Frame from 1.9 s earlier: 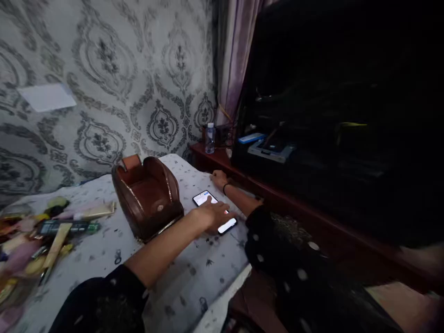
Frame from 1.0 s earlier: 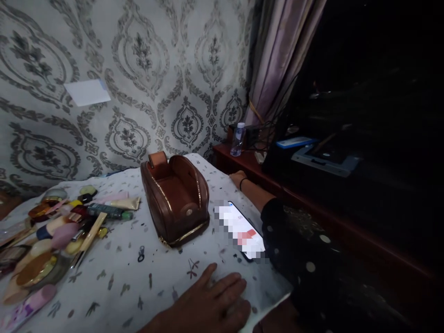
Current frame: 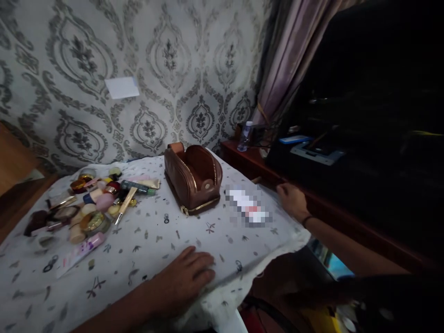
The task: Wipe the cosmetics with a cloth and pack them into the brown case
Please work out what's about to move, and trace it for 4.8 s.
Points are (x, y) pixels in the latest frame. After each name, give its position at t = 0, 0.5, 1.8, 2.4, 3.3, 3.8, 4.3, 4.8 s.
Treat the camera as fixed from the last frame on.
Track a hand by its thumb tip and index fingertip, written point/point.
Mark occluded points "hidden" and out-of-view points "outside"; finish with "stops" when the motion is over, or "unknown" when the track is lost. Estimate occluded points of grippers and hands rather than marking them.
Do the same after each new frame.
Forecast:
red cosmetic jar with gold lid: (112, 188) (112, 188) (112, 188) (112, 188) (112, 188) (118, 181) (114, 189) (117, 229)
left hand: (200, 285)/(213, 276) (157, 294)/(171, 292) (116, 214)/(122, 213) (116, 200)/(120, 197) (104, 196)/(114, 188) (119, 185)/(115, 177) (113, 191)/(113, 183) (60, 224)/(75, 212)
right hand: (273, 178)/(272, 180) (179, 227)/(173, 227) (155, 191)/(147, 184) (150, 194)/(147, 187) (148, 193)/(147, 187) (145, 195)/(143, 189) (129, 202)/(132, 183) (106, 245)/(111, 224)

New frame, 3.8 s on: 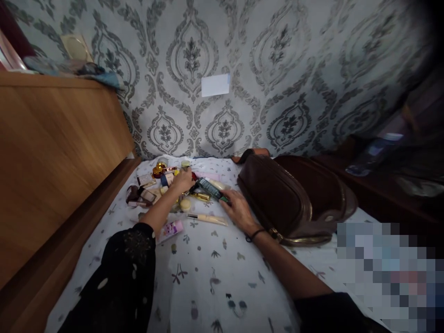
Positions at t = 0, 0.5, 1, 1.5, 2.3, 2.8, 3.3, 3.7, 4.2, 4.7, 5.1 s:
red cosmetic jar with gold lid: (193, 178) (202, 187) (200, 231) (206, 221) (208, 221) (208, 222) (208, 222) (210, 221) (213, 225) (215, 225) hidden
white wiping cloth: hidden (136, 214) (135, 211) (134, 208) (156, 209) (151, 208) (167, 168) (208, 223) (221, 226) (219, 227) (226, 236)
left hand: (194, 182)/(190, 173) (202, 190)/(201, 181) (150, 205)/(160, 197) (136, 212)/(135, 208) (156, 223)/(161, 222) (142, 220)/(147, 221) (152, 174)/(157, 165) (194, 217)/(191, 218) (213, 225)/(214, 216) (202, 223)/(210, 215) (211, 228)/(214, 213)
right hand: (222, 200)/(218, 193) (211, 205)/(215, 185) (192, 245)/(194, 222) (198, 231)/(202, 211) (202, 231)/(202, 209) (203, 231)/(203, 210) (204, 232)/(203, 210) (204, 234)/(206, 206) (206, 235)/(208, 222) (211, 233)/(213, 204) (216, 226)/(216, 224)

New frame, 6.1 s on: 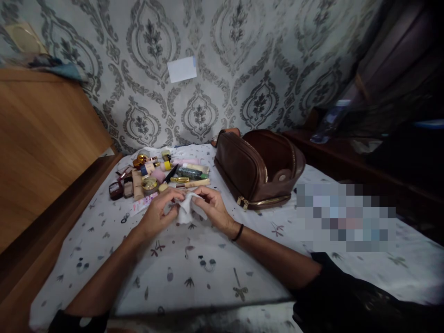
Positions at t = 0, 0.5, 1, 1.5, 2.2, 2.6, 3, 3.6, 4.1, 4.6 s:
red cosmetic jar with gold lid: hidden hidden (186, 196) (186, 198) (187, 199) (190, 201) (186, 204) (190, 200) (194, 196) (191, 204)
white wiping cloth: (185, 209) (189, 206) (176, 203) (173, 198) (172, 198) (179, 199) (179, 196) (170, 203) (180, 206) (180, 204)
left hand: (177, 204)/(183, 202) (185, 199)/(180, 202) (177, 194)/(172, 198) (171, 188)/(166, 187) (175, 196)/(178, 193) (179, 200)/(184, 198) (176, 197)/(183, 193) (174, 199)/(177, 198) (183, 206)/(186, 206) (182, 201)/(184, 198)
right hand: (189, 197)/(193, 201) (191, 194)/(191, 198) (185, 210)/(175, 199) (191, 196)/(188, 187) (183, 209)/(183, 194) (185, 211)/(184, 191) (183, 214)/(179, 193) (185, 210)/(186, 190) (188, 204)/(191, 191) (186, 212)/(182, 191)

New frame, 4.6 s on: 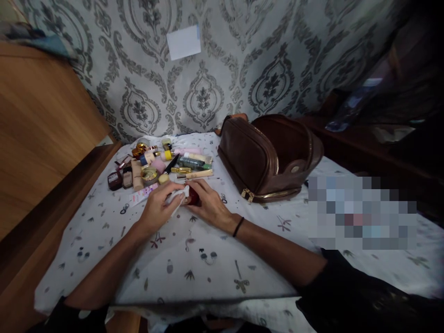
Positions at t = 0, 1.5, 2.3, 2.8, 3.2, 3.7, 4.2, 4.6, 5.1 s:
red cosmetic jar with gold lid: (192, 196) (182, 195) (184, 195) (188, 189) (192, 186) (193, 182) (194, 190) (188, 202) (191, 190)
white wiping cloth: (180, 196) (166, 192) (173, 190) (180, 189) (183, 188) (178, 186) (172, 188) (176, 189) (183, 190)
left hand: (182, 194)/(185, 190) (166, 184)/(174, 182) (173, 191)/(179, 188) (178, 195)/(186, 191) (178, 196)/(188, 192) (175, 194)/(184, 190) (175, 189)/(177, 187) (176, 190)/(178, 190) (178, 196)/(188, 195)
right hand: (186, 204)/(182, 183) (188, 205)/(179, 185) (187, 203)/(178, 184) (187, 201)/(185, 179) (189, 198)/(189, 179) (198, 179)/(192, 178) (199, 180)/(189, 185) (189, 193)/(187, 194) (191, 191)/(191, 183)

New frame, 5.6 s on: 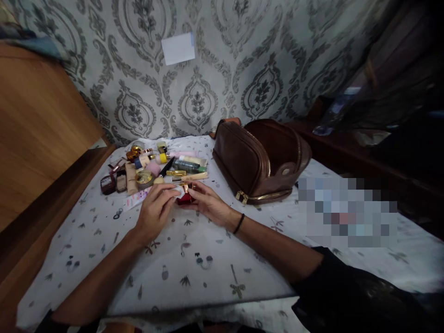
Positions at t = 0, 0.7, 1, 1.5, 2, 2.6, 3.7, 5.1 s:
red cosmetic jar with gold lid: (186, 195) (182, 207) (183, 211) (187, 202) stops
right hand: (188, 190)/(185, 183) (178, 207)/(180, 189) (180, 204)/(181, 200) (184, 196)/(182, 193) (186, 190)/(184, 191) (186, 192)/(182, 187) (186, 188)/(183, 185) (184, 192)/(184, 189)

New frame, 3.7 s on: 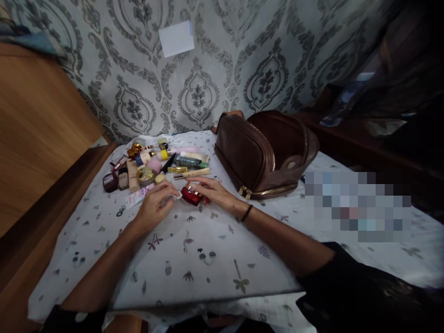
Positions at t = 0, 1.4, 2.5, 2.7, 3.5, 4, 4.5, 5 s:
left hand: (173, 196)/(180, 197) (175, 196)/(186, 196) (178, 199)/(187, 202) (176, 195)/(185, 194) (179, 198)/(191, 196) (184, 202)/(195, 200) (175, 193)/(184, 189) (176, 193)/(185, 188)
right hand: (187, 185)/(185, 181) (186, 189)/(185, 185) (188, 185)/(186, 180) (187, 189)/(183, 182) (186, 190)/(183, 185) (191, 181)/(188, 177) (190, 188)/(185, 179) (190, 199)/(182, 178)

